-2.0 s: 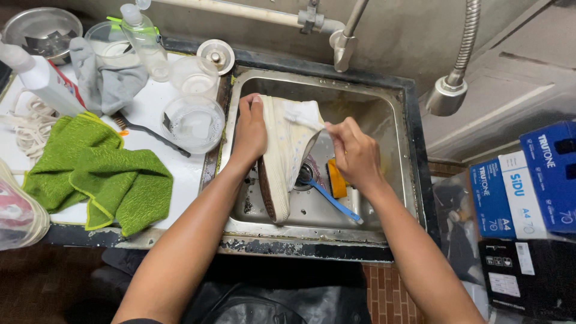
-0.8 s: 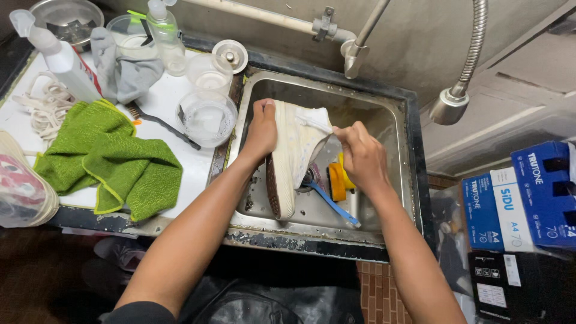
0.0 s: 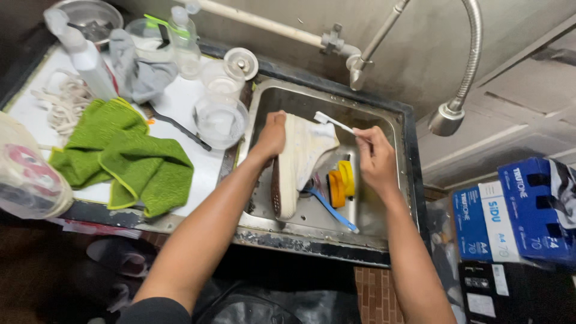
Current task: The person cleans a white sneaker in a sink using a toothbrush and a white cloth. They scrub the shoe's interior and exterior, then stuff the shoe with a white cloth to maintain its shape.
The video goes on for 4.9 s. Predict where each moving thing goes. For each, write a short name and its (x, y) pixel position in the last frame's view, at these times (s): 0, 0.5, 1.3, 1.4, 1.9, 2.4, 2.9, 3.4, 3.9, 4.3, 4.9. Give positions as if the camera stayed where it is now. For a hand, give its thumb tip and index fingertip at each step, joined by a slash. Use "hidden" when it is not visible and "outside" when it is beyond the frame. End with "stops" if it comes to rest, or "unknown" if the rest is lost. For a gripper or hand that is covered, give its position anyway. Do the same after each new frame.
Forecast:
white high-top sneaker with red heart: (300, 157) (288, 184) (304, 156) (305, 157) (302, 159) (302, 157) (302, 156) (300, 149) (299, 144) (301, 146) (306, 149)
white toothbrush: (338, 124) (231, 120) (338, 127) (341, 127) (341, 125) (340, 130) (345, 126) (351, 126) (352, 122) (350, 124) (356, 124)
left hand: (282, 119)/(282, 122) (289, 133)/(276, 123) (286, 114)/(281, 110) (285, 114)/(280, 111) (282, 116)/(280, 113) (277, 114)/(276, 114) (276, 113)/(276, 112) (272, 109)/(273, 107) (267, 106)/(271, 104) (271, 108)/(274, 105) (278, 108)/(282, 104)
right hand: (361, 146)/(354, 144) (256, 131)/(251, 128) (349, 148)/(345, 147) (351, 148)/(347, 148) (353, 148)/(347, 145) (355, 150)/(350, 145) (359, 149)/(356, 143) (369, 152)/(362, 146) stops

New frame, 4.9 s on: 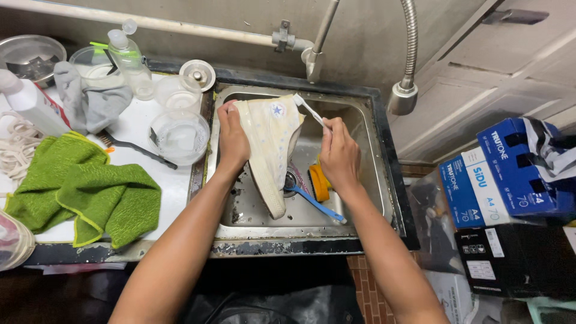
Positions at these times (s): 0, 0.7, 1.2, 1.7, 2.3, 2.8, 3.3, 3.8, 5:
white high-top sneaker with red heart: (269, 147) (266, 149) (259, 192) (268, 169) (272, 164) (268, 160) (266, 158) stops
white toothbrush: (313, 113) (307, 119) (187, 129) (254, 105) (285, 128) (295, 121) (297, 120) (310, 122) (312, 113)
left hand: (230, 111)/(236, 107) (229, 116)/(232, 114) (257, 147)/(246, 127) (249, 124)/(251, 129) (248, 120)/(253, 120) (239, 120)/(242, 120) (235, 119)/(237, 119) stops
right hand: (329, 136)/(326, 132) (328, 137)/(324, 134) (220, 136)/(220, 133) (278, 119)/(275, 115) (309, 136)/(307, 135) (314, 135)/(313, 134) (315, 135)/(315, 134) (331, 135)/(331, 135) (333, 128)/(331, 128)

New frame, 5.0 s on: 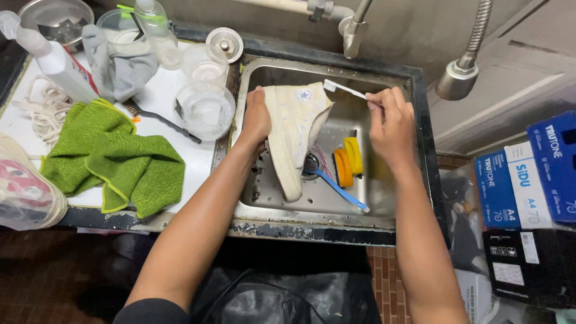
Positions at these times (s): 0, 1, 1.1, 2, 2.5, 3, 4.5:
white high-top sneaker with red heart: (292, 133) (290, 128) (290, 125) (303, 161) (297, 123) (295, 115) (297, 142)
white toothbrush: (348, 91) (324, 125) (327, 115) (203, 113) (341, 118) (315, 141) (317, 122)
left hand: (261, 94)/(261, 93) (266, 90)/(273, 104) (264, 91)/(271, 103) (269, 93)/(285, 103) (257, 88)/(278, 99) (252, 94)/(284, 93) (276, 93)/(279, 101)
right hand: (370, 109)/(368, 109) (349, 126)/(348, 127) (350, 125)/(349, 125) (226, 111)/(223, 111) (358, 145)/(357, 147) (333, 179)/(331, 178) (338, 146)/(334, 142)

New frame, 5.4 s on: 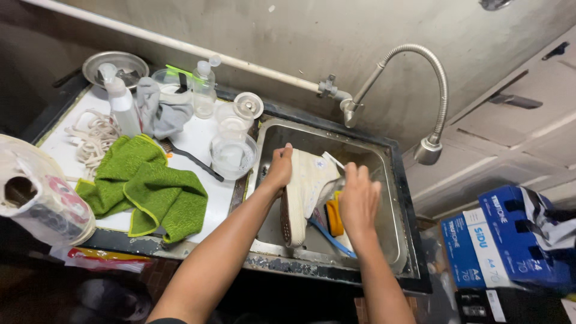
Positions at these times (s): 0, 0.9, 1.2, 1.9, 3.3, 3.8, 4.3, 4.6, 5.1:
white high-top sneaker with red heart: (303, 189) (311, 186) (364, 182) (389, 309) outside outside (346, 302) (327, 284) (328, 281)
white toothbrush: (336, 162) (249, 156) stops
left hand: (291, 147)/(289, 155) (299, 144)/(295, 163) (354, 193)/(324, 157) outside outside outside outside outside/(306, 322) outside/(306, 317)
right hand: (347, 185)/(344, 178) (345, 319)/(338, 317) outside outside unknown

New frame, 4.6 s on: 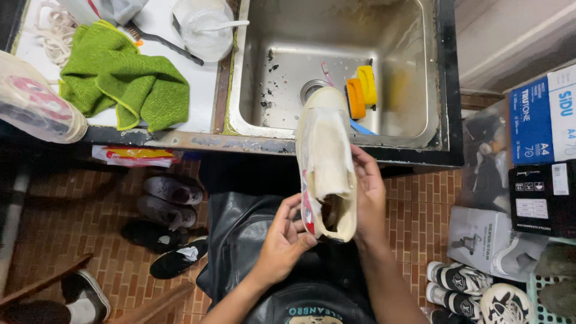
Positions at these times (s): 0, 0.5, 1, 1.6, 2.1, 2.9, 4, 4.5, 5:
white high-top sneaker with red heart: (327, 165) (332, 164) (328, 157) (326, 149) (335, 147) (341, 140) (344, 141) (342, 144) (337, 149)
thin white cloth sheet: hidden hidden hidden hidden hidden hidden (127, 162) (103, 165) (134, 179)
left hand: (314, 245)/(307, 202) (320, 236)/(310, 198) (314, 225)/(308, 198) (299, 216)/(303, 196) (250, 202)/(253, 194) (187, 185)/(186, 177) (119, 180)/(114, 188) (103, 182)/(105, 181) (123, 206)/(125, 191)
right hand: (346, 174)/(351, 155) (344, 207)/(340, 187) (338, 206)/(339, 181) (338, 197)/(333, 180) (327, 208)/(328, 187) (325, 200)/(318, 193) (323, 200)/(317, 192) (326, 196)/(319, 191) (313, 212)/(316, 201)

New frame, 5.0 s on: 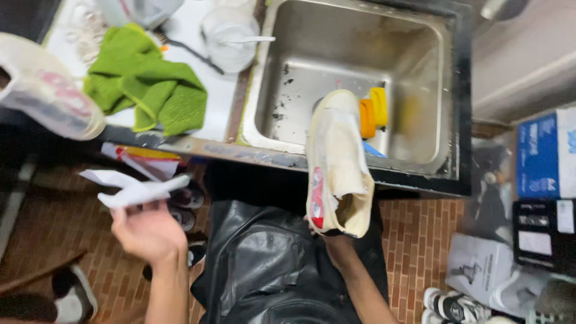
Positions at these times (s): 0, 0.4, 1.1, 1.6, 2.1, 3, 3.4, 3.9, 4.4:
thin white cloth sheet: (135, 189) (305, 299) (369, 279) (344, 283) (319, 284) (336, 306) (334, 312) (336, 318) outside
left hand: (121, 217)/(125, 201) outside (301, 276)/(306, 231) (314, 298)/(317, 278) (279, 291)/(289, 267) (287, 323)/(281, 313) outside outside outside
right hand: (311, 228)/(315, 218) (348, 314)/(287, 274) (380, 298)/(385, 282) (369, 290)/(370, 270) (404, 310)/(355, 275) outside/(416, 280) (395, 320)/(446, 291) (401, 313)/outside (383, 305)/outside

